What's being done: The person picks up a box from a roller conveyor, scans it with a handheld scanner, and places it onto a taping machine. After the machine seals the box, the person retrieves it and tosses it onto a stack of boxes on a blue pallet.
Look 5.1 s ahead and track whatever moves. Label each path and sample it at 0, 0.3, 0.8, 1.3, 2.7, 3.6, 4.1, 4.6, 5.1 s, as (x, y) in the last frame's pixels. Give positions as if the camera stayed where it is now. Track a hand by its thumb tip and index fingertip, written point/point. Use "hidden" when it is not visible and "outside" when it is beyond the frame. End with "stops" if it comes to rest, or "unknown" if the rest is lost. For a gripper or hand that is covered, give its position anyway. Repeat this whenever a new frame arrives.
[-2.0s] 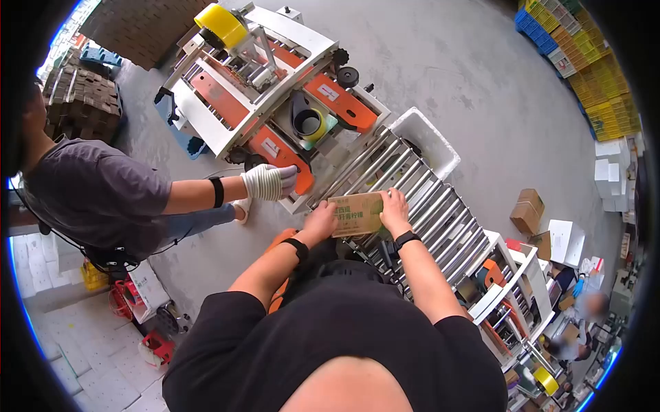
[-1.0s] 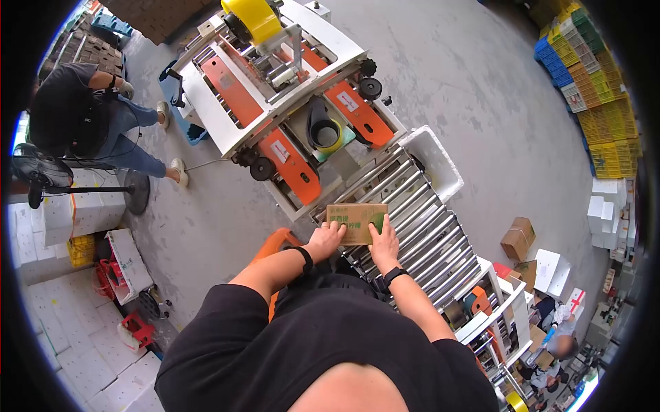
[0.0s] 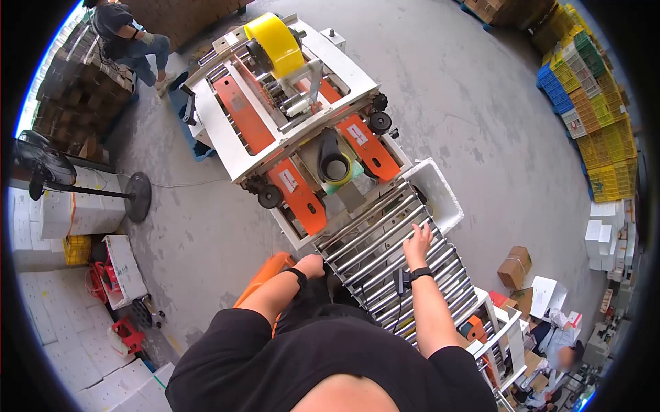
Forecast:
small brown carton with green print: hidden hidden (442, 328) (411, 305) (391, 250) (357, 214) hidden hidden hidden
left hand: (320, 272)/(318, 266) (303, 270)/(297, 265) (348, 273)/(342, 269) (320, 273)/(318, 269) (359, 275)/(376, 252) (346, 242)/(347, 223) (324, 264)/(325, 255) (316, 267)/(310, 266) (334, 265)/(328, 260)
right hand: (410, 240)/(414, 226) (446, 312)/(468, 301) (429, 341)/(458, 315) (396, 309)/(419, 283) (392, 276)/(403, 253) (381, 232)/(373, 212) (386, 259)/(390, 247) (387, 334)/(391, 330) (394, 304)/(400, 296)

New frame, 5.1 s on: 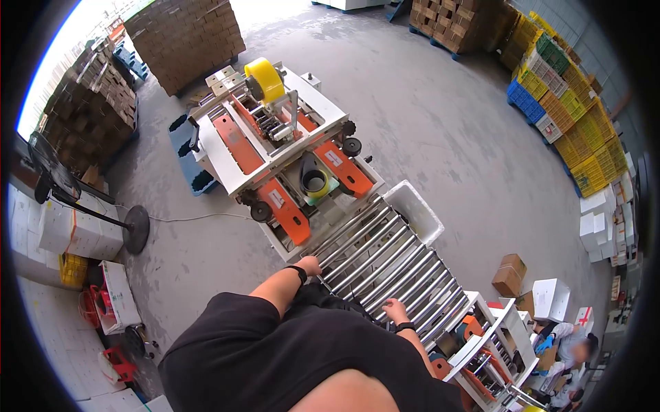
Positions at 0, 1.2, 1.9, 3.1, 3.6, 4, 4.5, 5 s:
small brown carton with green print: hidden (448, 342) (448, 342) (448, 315) (375, 313) (305, 302) (334, 269) (343, 250)
left hand: (319, 271)/(314, 269) (316, 274)/(310, 273) (316, 274)/(309, 275) (313, 277)/(308, 276) (314, 276)/(312, 275) (317, 278)/(315, 275) (352, 286)/(367, 272) (363, 286)/(374, 272)
right hand: (381, 308)/(387, 301) (389, 318)/(394, 314) (380, 321)/(390, 311) (420, 308)/(442, 289) (407, 312)/(431, 286) (365, 291)/(370, 262) (379, 289)/(390, 271) (389, 294)/(399, 272)

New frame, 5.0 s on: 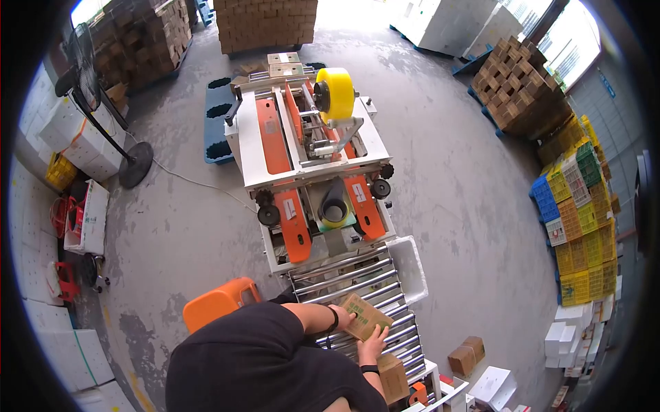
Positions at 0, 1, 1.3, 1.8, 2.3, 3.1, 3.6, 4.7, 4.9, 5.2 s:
small brown carton with green print: (365, 318) (370, 248) (356, 203) hidden hidden hidden hidden hidden hidden hidden
small brown carton with green print: (391, 378) (391, 378) (391, 378) (391, 378) (390, 380) (346, 326) (356, 305) stops
left hand: (340, 325)/(354, 316) (323, 286)/(326, 279) (326, 271)/(328, 260) (299, 292)/(298, 291) (289, 291)/(288, 288) (294, 303)/(294, 298) (319, 317)/(340, 305) (336, 309)/(340, 303) (336, 309)/(340, 303) (331, 309)/(335, 303)
right hand: (360, 341)/(378, 325) (351, 303)/(357, 285) (355, 271)/(355, 254) (374, 316)/(378, 306) (376, 375)/(409, 366) (326, 338)/(332, 307) (352, 333)/(364, 312) (353, 329)/(369, 313) (355, 329)/(369, 314) (351, 329)/(361, 314)

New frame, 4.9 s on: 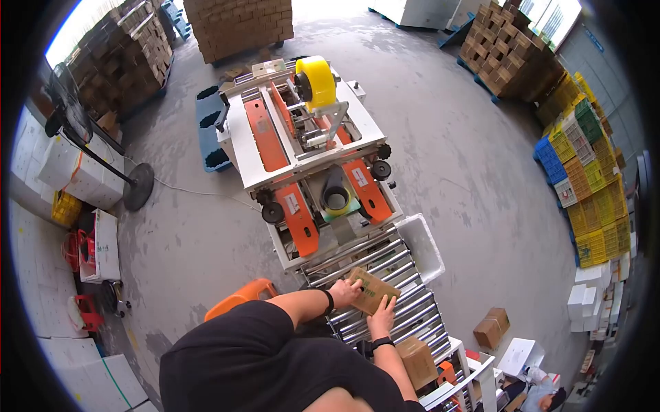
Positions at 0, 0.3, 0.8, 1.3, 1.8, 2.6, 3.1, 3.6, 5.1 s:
small brown carton with green print: (372, 291) (368, 291) (354, 264) (350, 228) (351, 227) hidden hidden hidden hidden
small brown carton with green print: (417, 362) (417, 362) (417, 362) (417, 362) (417, 362) (417, 362) (415, 352) (419, 366) (396, 283)
left hand: (352, 297)/(355, 291) (346, 298)/(350, 291) (337, 278)/(338, 270) (329, 269)/(336, 255) (339, 273)/(344, 247) (325, 277)/(328, 265) (313, 283)/(311, 280) (321, 293)/(321, 290) (359, 294)/(373, 283)
right hand: (373, 315)/(385, 298) (369, 315)/(377, 299) (365, 289)/(369, 273) (356, 256)/(360, 238) (359, 249)/(363, 228) (338, 253)/(345, 242) (405, 348)/(427, 334) (406, 364)/(435, 348) (382, 311)/(395, 294)

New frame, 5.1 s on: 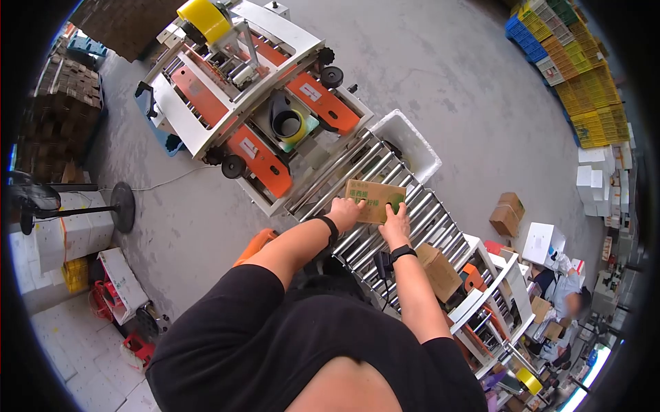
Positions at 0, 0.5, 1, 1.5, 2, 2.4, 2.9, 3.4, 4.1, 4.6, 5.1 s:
small brown carton with green print: (374, 202) (339, 181) hidden hidden hidden hidden hidden hidden hidden hidden hidden
small brown carton with green print: (437, 271) (437, 271) (437, 271) (431, 271) (372, 246) (360, 208) (370, 209) (325, 173) hidden hidden hidden
small brown carton with green print: hidden hidden hidden hidden (439, 272) (439, 272) (439, 272) (439, 272) (439, 272) (430, 261) (345, 222)
left hand: (350, 218)/(362, 201) (330, 204)/(329, 194) (306, 213)/(307, 203) (302, 231)/(302, 228) (301, 240)/(301, 232) (315, 232)/(323, 211) (346, 222)/(352, 210) (318, 207)/(314, 186) (297, 225)/(296, 220) (295, 235)/(293, 230) (295, 232)/(292, 214)
right hand: (382, 229)/(390, 207) (358, 207)/(360, 185) (345, 169)/(340, 151) (416, 282)/(439, 252) (351, 255)/(358, 215) (375, 219)/(379, 195) (370, 234)/(380, 218) (343, 193)/(349, 176) (413, 255)/(443, 238) (422, 254)/(454, 243) (345, 219)/(345, 195)

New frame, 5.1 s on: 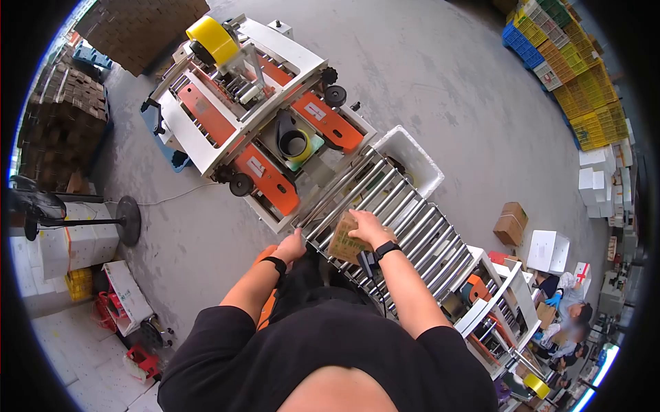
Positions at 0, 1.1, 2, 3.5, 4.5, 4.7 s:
small brown carton with green print: (352, 238) (360, 213) (320, 163) (308, 154) hidden hidden
small brown carton with green print: hidden hidden hidden (438, 273) (392, 251) (365, 225)
left hand: (302, 249)/(298, 231) (339, 226)/(346, 216) (329, 211)/(324, 190) (308, 194)/(311, 182) (329, 245)/(333, 239) (326, 233)/(327, 231)
right hand: (351, 235)/(351, 212) (372, 244)/(376, 224) (347, 205)/(343, 182) (333, 178)/(337, 159) (384, 268)/(386, 229) (364, 219)/(359, 203)

